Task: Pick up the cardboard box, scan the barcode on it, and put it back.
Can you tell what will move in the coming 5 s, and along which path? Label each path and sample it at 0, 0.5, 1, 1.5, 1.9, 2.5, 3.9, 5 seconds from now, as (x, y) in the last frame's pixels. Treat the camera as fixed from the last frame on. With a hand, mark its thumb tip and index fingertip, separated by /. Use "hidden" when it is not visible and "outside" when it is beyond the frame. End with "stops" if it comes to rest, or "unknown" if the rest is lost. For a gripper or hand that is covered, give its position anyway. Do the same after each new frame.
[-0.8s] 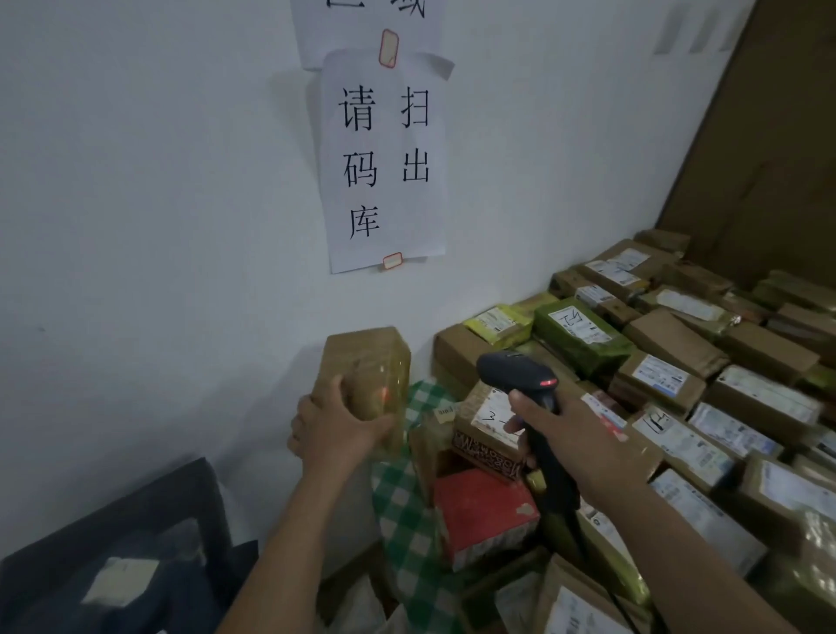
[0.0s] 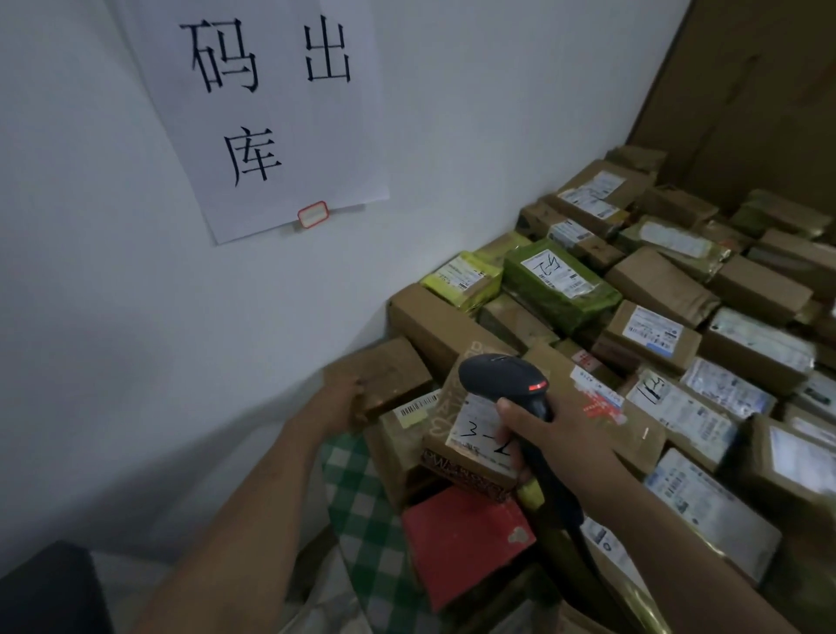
black handheld barcode scanner: (512, 390) (569, 382) (583, 382) (564, 382) (566, 392) (576, 419) outside outside
cardboard box with black lettered tape, marked 3-2: (472, 425) (472, 425) (490, 395) (466, 383) (364, 336) (401, 362) (730, 510) hidden
left hand: (371, 419)/(368, 399) (447, 369)/(443, 366) (437, 382)/(437, 384) (447, 409)/(470, 401) (374, 388)/(338, 316) (390, 378)/(374, 331) outside outside
right hand: (497, 402)/(500, 427) (551, 389)/(547, 405) (567, 387)/(562, 395) (546, 396)/(552, 404) (547, 409)/(555, 430) (559, 440)/(572, 459) outside outside

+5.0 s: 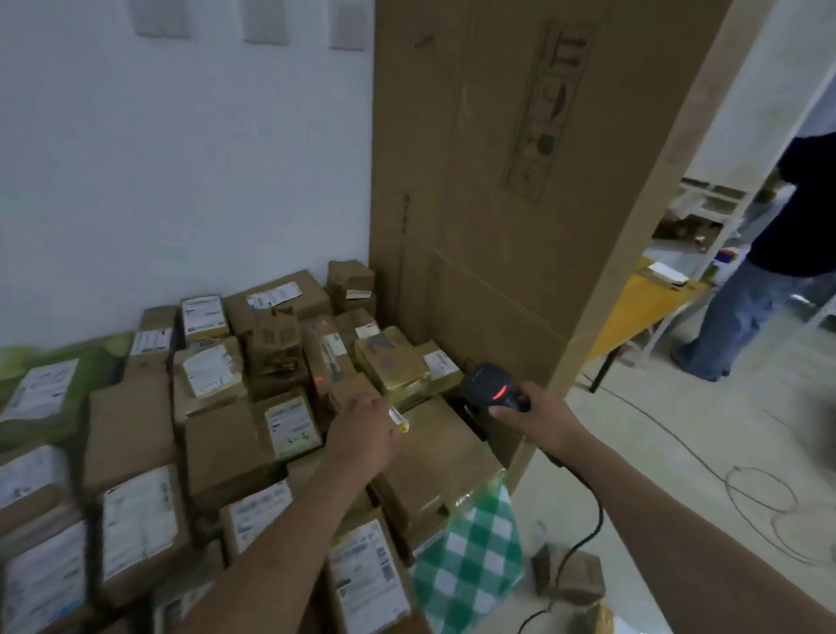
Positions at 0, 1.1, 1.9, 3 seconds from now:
black handheld barcode scanner: (492, 391) (469, 393) (456, 407) (455, 415)
left hand: (397, 422)/(390, 395) (471, 421)/(457, 399) (462, 429)/(447, 421) (459, 432)/(430, 397)
right hand: (490, 408)/(504, 401) (471, 405)/(481, 406) (464, 422)/(468, 415) (457, 430)/(463, 419)

